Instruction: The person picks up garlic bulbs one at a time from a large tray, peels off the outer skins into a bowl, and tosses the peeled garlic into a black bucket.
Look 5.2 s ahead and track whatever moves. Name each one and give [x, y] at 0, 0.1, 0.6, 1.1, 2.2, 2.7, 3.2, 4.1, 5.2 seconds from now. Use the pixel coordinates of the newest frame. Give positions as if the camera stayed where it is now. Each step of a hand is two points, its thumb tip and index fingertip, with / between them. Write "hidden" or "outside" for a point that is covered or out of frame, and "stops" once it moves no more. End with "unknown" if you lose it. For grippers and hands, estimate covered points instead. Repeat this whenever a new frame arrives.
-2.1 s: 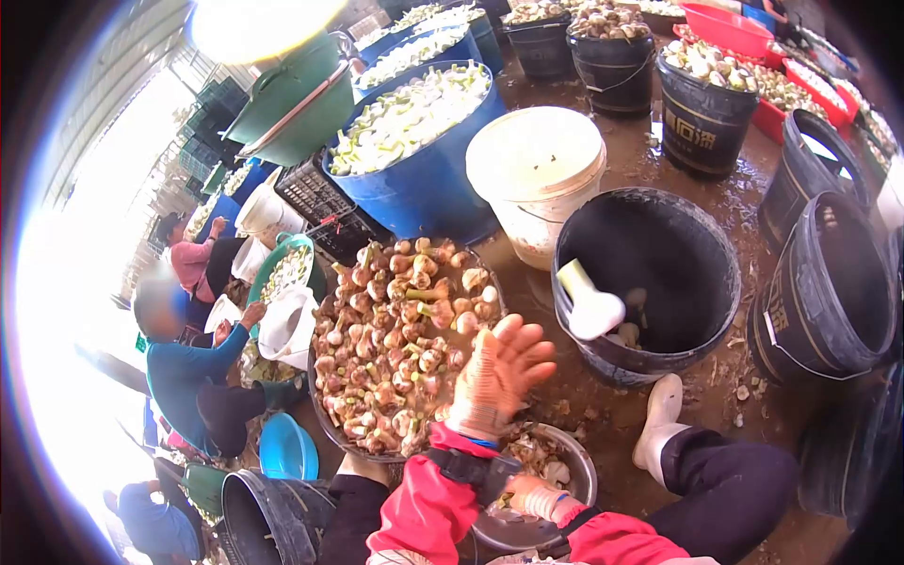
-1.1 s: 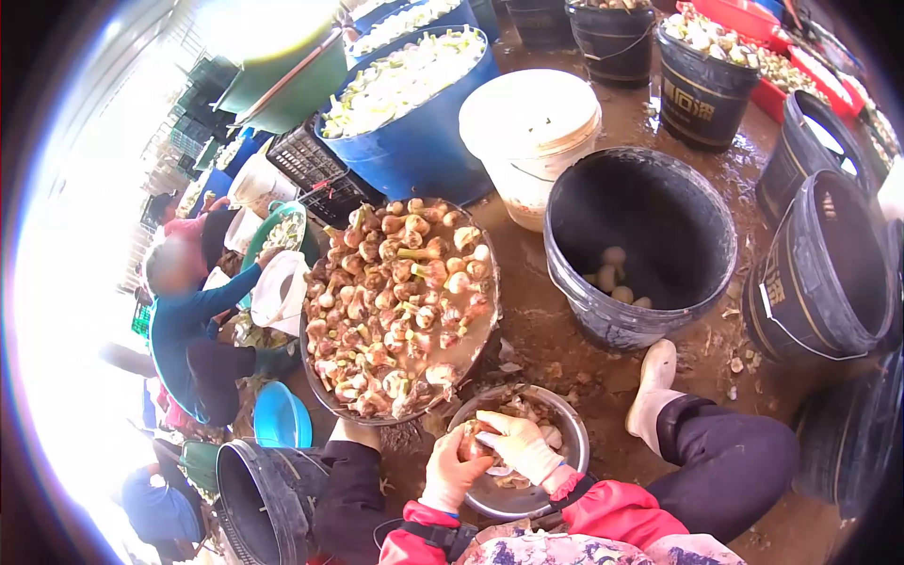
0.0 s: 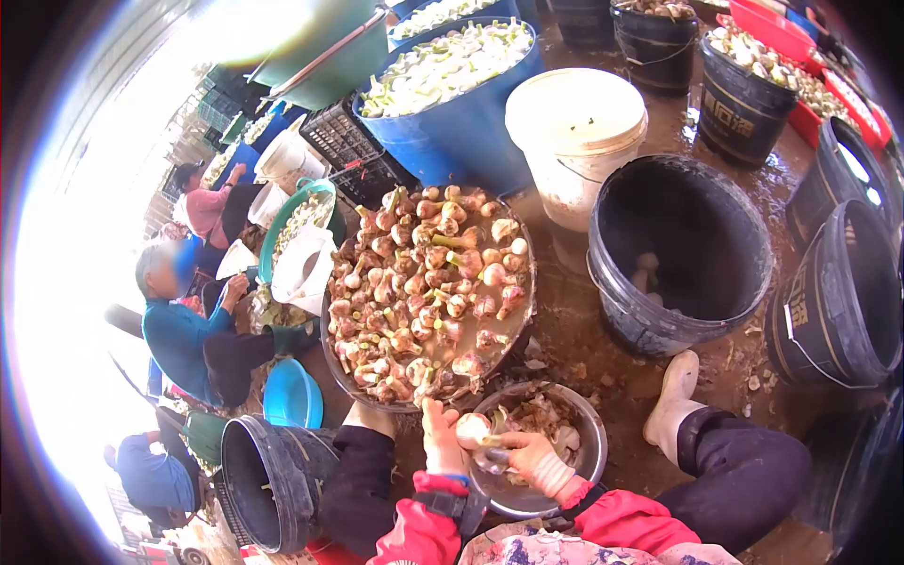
garlic bulb: [473, 428] [480, 420] [476, 461] [471, 465] hidden hidden hidden hidden hidden
garlic bulb with long stem: [468, 364] [468, 364] [468, 364] [468, 364] hidden [486, 441] [486, 447] [472, 441] [468, 465]
small peeling knife: [493, 453] [502, 446] [501, 451] [500, 457] hidden [502, 435] [509, 444] [502, 445] [489, 460]
left hand: [425, 406]/[443, 406] [479, 431]/[467, 409] [453, 453]/[471, 439] [460, 447]/[472, 441] [483, 367]/[462, 353] [500, 456]/[480, 426] [489, 456]/[472, 431] [442, 419]/[488, 430] [441, 446]/[466, 444]
right hand: [494, 459]/[488, 447] [501, 446]/[493, 436] [538, 426]/[536, 420] [493, 454]/[483, 442] [522, 440]/[512, 431] [499, 435]/[495, 415] [503, 441]/[499, 422] [500, 442]/[492, 428] [485, 464]/[481, 437]

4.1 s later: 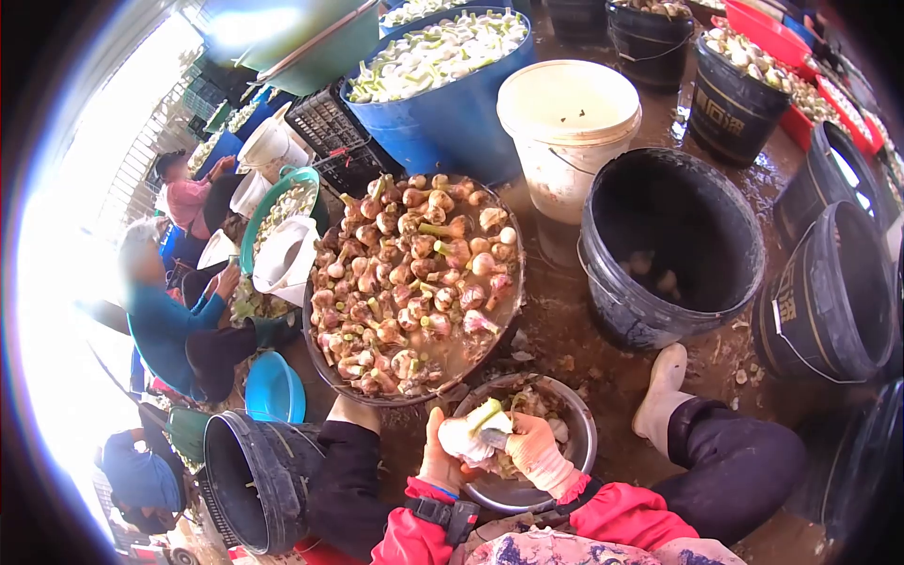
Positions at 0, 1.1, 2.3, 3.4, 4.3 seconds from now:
garlic bulb with long stem: [463, 435] [458, 460] [475, 467] [532, 332] hidden
small pinkish garlic bulb: [476, 322] [476, 322] [476, 322] hidden [479, 389]
small peeling knife: [494, 439] [480, 454] [493, 449] hidden [515, 405]
left hand: [432, 413]/[479, 424] [431, 441]/[456, 438] [485, 476]/[465, 453] [490, 329]/[513, 319] [488, 399]/[485, 374]
right hand: [492, 436]/[484, 422] [476, 459]/[471, 432] [491, 449]/[477, 422] [518, 470]/[498, 457] [519, 407]/[512, 381]

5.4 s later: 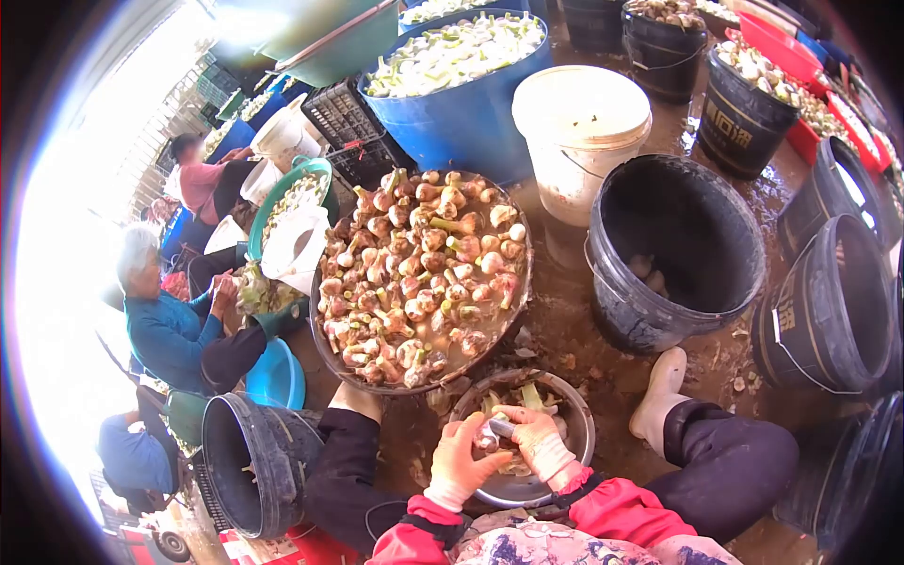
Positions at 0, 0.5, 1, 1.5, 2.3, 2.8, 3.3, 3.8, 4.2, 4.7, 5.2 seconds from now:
small pinkish garlic bulb: [484, 436] [478, 419] [464, 456] [454, 451] [225, 455] hidden hidden hidden hidden hidden hidden
small peeling knife: [501, 428] [500, 421] [515, 423] [492, 435] [497, 421] [499, 414] [496, 422] [497, 431] [498, 430] [502, 414] [511, 402]
left hand: [493, 444]/[476, 418] [470, 416]/[475, 412] [461, 464]/[470, 423] [441, 431]/[449, 428] [240, 443]/[251, 428] [434, 374]/[427, 361] [503, 442]/[474, 406] [499, 449]/[476, 415] [451, 437]/[461, 416] [496, 434]/[465, 404] [449, 397]/[476, 400]
right hand: [495, 426]/[491, 410] [495, 423]/[490, 411] [509, 420]/[507, 407] [487, 433]/[478, 414] [509, 436]/[498, 421] [498, 412]/[497, 392] [493, 420]/[488, 398] [496, 425]/[486, 407] [491, 426]/[484, 408] [498, 410]/[491, 396] [509, 410]/[502, 397]

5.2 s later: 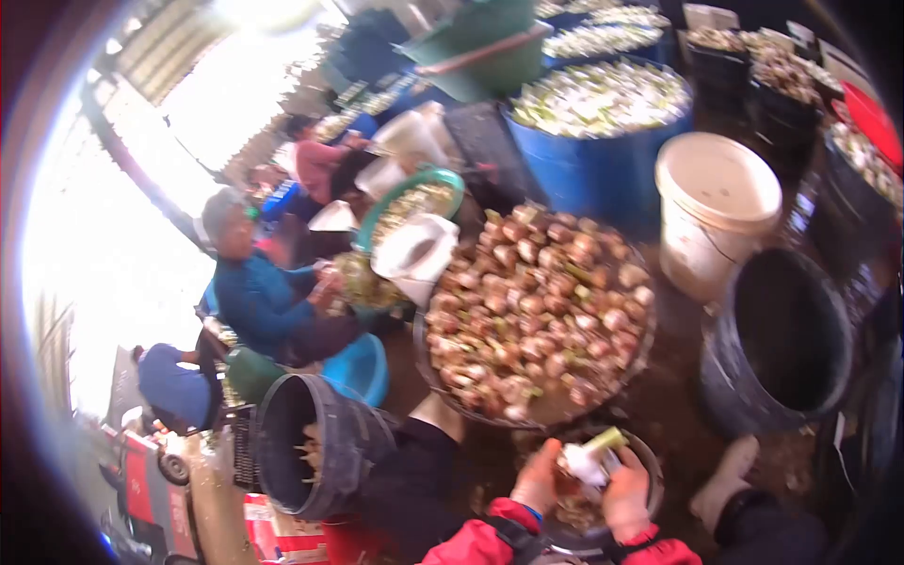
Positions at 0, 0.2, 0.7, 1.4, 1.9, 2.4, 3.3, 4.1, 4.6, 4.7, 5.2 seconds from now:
garlic bulb with long green stem: [586, 460] [580, 464] [541, 491] [549, 490] [548, 483] [796, 351] hidden hidden hidden hidden hidden
small peeling knife: [612, 460] [608, 464] [599, 474] [585, 488] [579, 486] [583, 466] [590, 474] [590, 475] [595, 474] [597, 473] [589, 476]
left hand: [550, 441]/[572, 450] [591, 482]/[569, 446] [535, 467]/[545, 468] [527, 472]/[542, 474] [522, 471]/[533, 471] [634, 371]/[632, 364] [584, 494]/[585, 456] [578, 496]/[574, 463] [578, 481]/[574, 457] [585, 487]/[576, 458] [557, 465]/[566, 453]
right hand: [608, 467]/[604, 454] [594, 471]/[588, 456] [627, 471]/[626, 457] [585, 483]/[580, 464] [587, 487]/[581, 469] [591, 480]/[590, 463] [588, 471]/[589, 448] [590, 470]/[594, 447] [592, 472]/[594, 448] [595, 470]/[598, 445] [587, 474]/[592, 450]

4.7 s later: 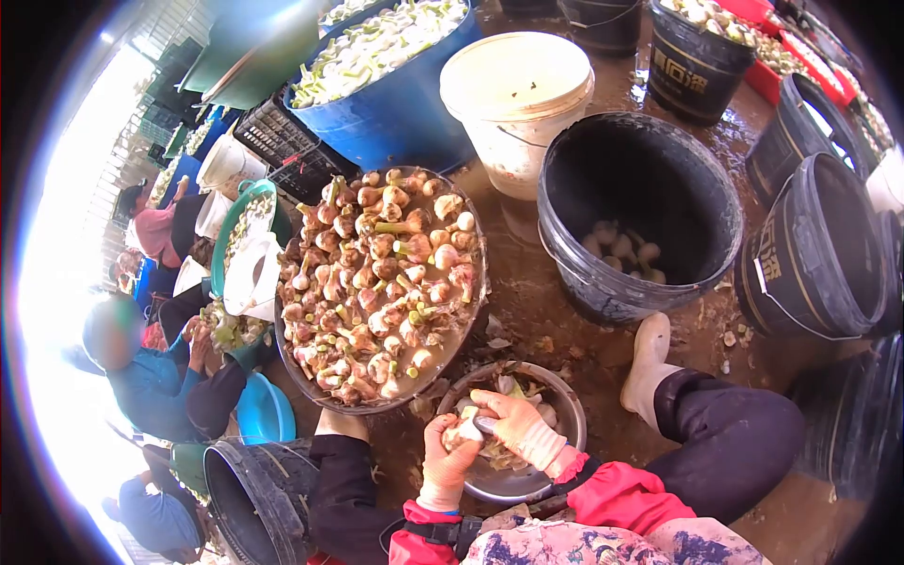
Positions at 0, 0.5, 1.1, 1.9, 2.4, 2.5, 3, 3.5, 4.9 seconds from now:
round garlic bulb: [463, 431] [456, 436] [442, 439] [430, 447] [449, 457] [462, 463] [434, 469] [433, 459] [412, 468]
small peeling knife: [483, 424] [476, 431] [476, 440] hidden hidden hidden [471, 451] [470, 445] hidden
left hand: [473, 445]/[453, 418] [430, 436]/[441, 417] [406, 432]/[456, 431] [410, 431]/[423, 422] [467, 448]/[447, 439] [463, 453]/[455, 443] [433, 462]/[425, 454] [403, 458]/[423, 438] [378, 456]/[410, 448]
right hand: [478, 422]/[472, 395] [471, 430]/[468, 402] [474, 436]/[461, 410] [497, 410]/[490, 407] [469, 447]/[457, 425] [469, 444]/[457, 424] [468, 448]/[454, 423] [461, 444]/[449, 420] [485, 444]/[467, 429]

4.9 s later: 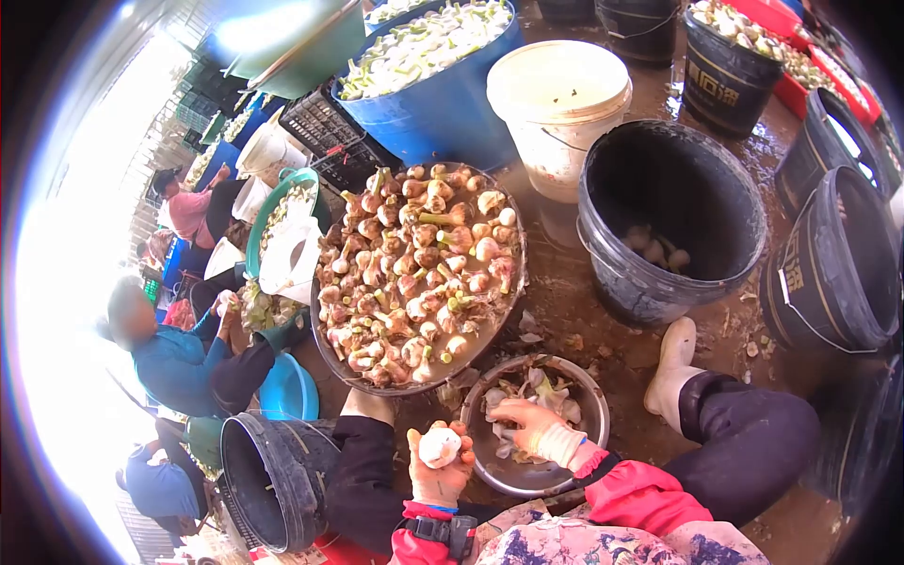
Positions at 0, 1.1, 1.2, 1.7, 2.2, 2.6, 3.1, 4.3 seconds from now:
pinkish garlic bulb: hidden [501, 261] [500, 270] [497, 405] [512, 418] [493, 402] [478, 405] [485, 438]
small peeling knife: hidden hidden hidden [520, 398] [511, 404] [504, 408] hidden [503, 425]
left hand: [406, 432]/[440, 426] [512, 276]/[501, 262] [509, 278]/[496, 261] [510, 413]/[488, 384] [524, 425]/[510, 394] [483, 407]/[478, 386] [446, 388]/[478, 393] [471, 418]/[479, 420]
right hand: [512, 431]/[495, 415] [520, 401]/[522, 395] [522, 397]/[525, 389] [519, 395]/[519, 367] [525, 406]/[519, 377] [504, 403]/[501, 382] [508, 419]/[490, 407] [497, 423]/[490, 406]

